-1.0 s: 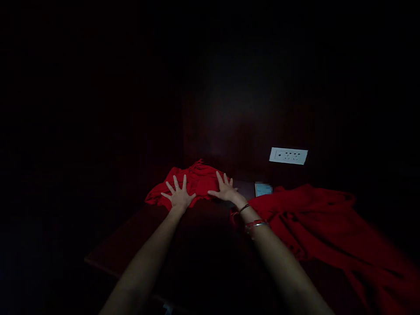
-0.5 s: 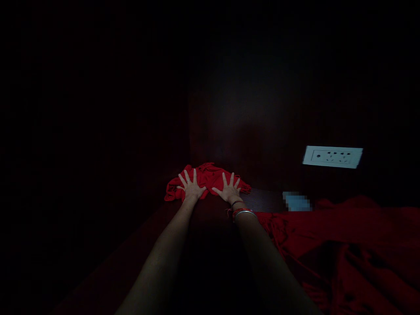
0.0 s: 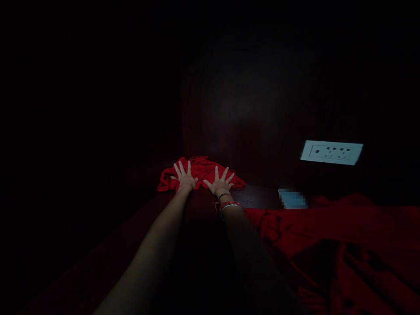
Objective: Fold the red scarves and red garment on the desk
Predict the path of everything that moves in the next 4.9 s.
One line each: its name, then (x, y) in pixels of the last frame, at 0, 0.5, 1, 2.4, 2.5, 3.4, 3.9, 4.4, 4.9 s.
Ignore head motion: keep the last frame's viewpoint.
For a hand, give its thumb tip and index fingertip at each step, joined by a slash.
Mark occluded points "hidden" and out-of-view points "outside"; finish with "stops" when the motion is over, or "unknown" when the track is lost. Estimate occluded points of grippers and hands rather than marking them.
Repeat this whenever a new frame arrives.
red fringed scarf: (202, 173) (200, 174) (197, 178) (201, 208) stops
long red fringed scarf: (331, 245) (331, 245) (331, 245) (346, 250) (352, 254) (335, 251) (335, 247) (334, 245) (306, 223)
left hand: (198, 177)/(188, 162) (197, 177)/(188, 162) (197, 186)/(188, 171) (259, 228)/(255, 204) (274, 245)/(268, 217) (344, 279)/(337, 256) (328, 264)/(311, 237) (305, 234)/(287, 214) (251, 203)/(243, 183)
right hand: (204, 179)/(218, 167) (204, 180)/(218, 169) (208, 188)/(223, 174) (342, 258)/(310, 232) (367, 248)/(341, 214) (350, 232)/(334, 217) (346, 240)/(335, 231) (331, 259)/(321, 245) outside/(416, 237)

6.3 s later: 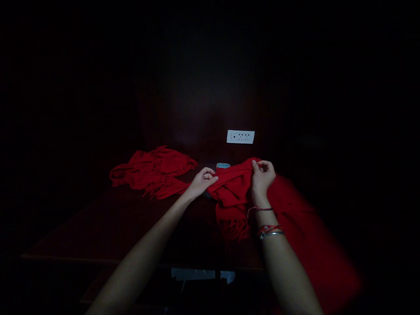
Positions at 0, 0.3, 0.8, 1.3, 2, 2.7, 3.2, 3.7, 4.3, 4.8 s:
long red fringed scarf: (238, 191) (238, 198) (237, 192) (234, 167) (210, 167) (231, 177) (244, 131) (199, 219) (184, 202) (189, 190)
left hand: (216, 179)/(213, 175) (221, 193)/(220, 191) (204, 175)/(210, 172) (201, 156)/(200, 151) (140, 155)/(139, 150) (166, 170)/(170, 164) (109, 140)/(109, 129) unknown
right hand: (256, 162)/(256, 163) (233, 172)/(239, 158) (228, 166)/(224, 165) (229, 99)/(233, 105) (260, 126)/(262, 131) (282, 113)/(283, 118) (355, 69)/(369, 77) (223, 193)/(218, 183) (201, 164)/(199, 163) (238, 156)/(238, 157)

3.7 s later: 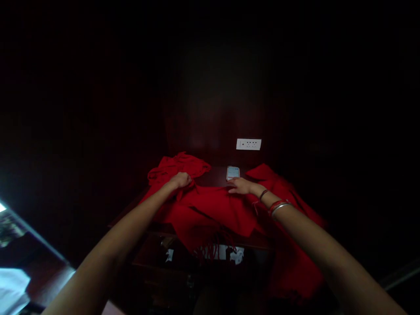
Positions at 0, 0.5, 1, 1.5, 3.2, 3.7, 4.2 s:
long red fringed scarf: (213, 210) (204, 197) (206, 189) (241, 177) (207, 179) (212, 191) (212, 197)
right hand: (231, 192)/(228, 184) (215, 170)/(214, 169) (244, 163)/(244, 164) (269, 133)/(267, 132) (291, 152)/(286, 147) (298, 187)/(299, 190) (235, 184)/(233, 183)

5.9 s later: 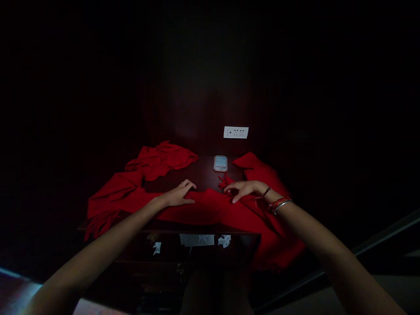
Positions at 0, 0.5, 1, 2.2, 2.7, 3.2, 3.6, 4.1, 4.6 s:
long red fringed scarf: (205, 207) (213, 167) (210, 189) (190, 179) (201, 202) (207, 178) (229, 162) (199, 158) (162, 161)
left hand: (194, 206)/(197, 192) (168, 166)/(170, 171) (175, 190)/(175, 183) (120, 142)/(120, 140) (193, 198)/(196, 187) (179, 182)/(176, 180) (205, 152)/(205, 141) (163, 106)/(161, 102) (106, 33)/(96, 17)
right hand: (235, 206)/(224, 195) (264, 136)/(261, 135) (257, 165)/(257, 167) (228, 173)/(229, 173) (216, 196)/(214, 192) (231, 149)/(229, 151) (238, 102)/(239, 109) (230, 160)/(233, 162) (195, 185)/(191, 179)

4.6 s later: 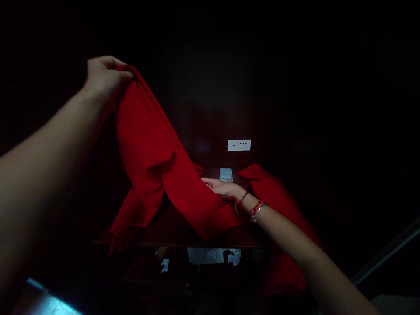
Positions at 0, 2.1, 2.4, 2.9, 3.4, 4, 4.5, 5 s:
long red fringed scarf: (174, 175) (197, 223) (203, 201) (197, 195) (200, 190) (211, 198) (212, 193) (215, 214)
left hand: (135, 80)/(128, 69) (169, 185)/(166, 186) (163, 166)/(163, 167) (184, 180)/(185, 183) (177, 185)/(178, 190) (204, 212)/(206, 205) (180, 179)/(183, 180) (194, 201)/(195, 197)
right hand: (203, 197)/(199, 192) (232, 224)/(224, 209) (246, 195)/(243, 195) (214, 204)/(214, 184) (227, 171)/(226, 174) (261, 173)/(259, 169) (264, 211)/(263, 208) (256, 209)/(255, 213)

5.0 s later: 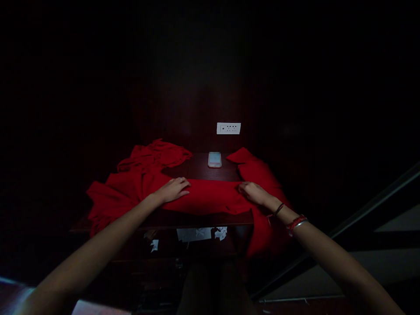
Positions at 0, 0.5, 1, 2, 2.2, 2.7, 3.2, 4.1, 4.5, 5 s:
long red fringed scarf: (203, 197) (207, 191) (196, 182) (212, 184) (211, 172) (204, 167) (206, 154) (208, 179) (205, 182) (198, 181)
left hand: (182, 185)/(183, 181) (192, 175)/(193, 177) (179, 154)/(180, 157) (210, 165)/(209, 166) (206, 153)/(205, 156) (188, 154)/(185, 159) (166, 150)/(168, 153) (212, 184)/(211, 175) (204, 189)/(204, 179) (198, 180)/(199, 172)
right hand: (242, 191)/(241, 195) (241, 176)/(240, 175) (227, 186)/(226, 182) (246, 147)/(243, 149) (251, 144)/(251, 148) (258, 128)/(257, 132) (274, 124)/(273, 131) (249, 164)/(249, 160) (242, 183)/(242, 174) (208, 181)/(210, 172)

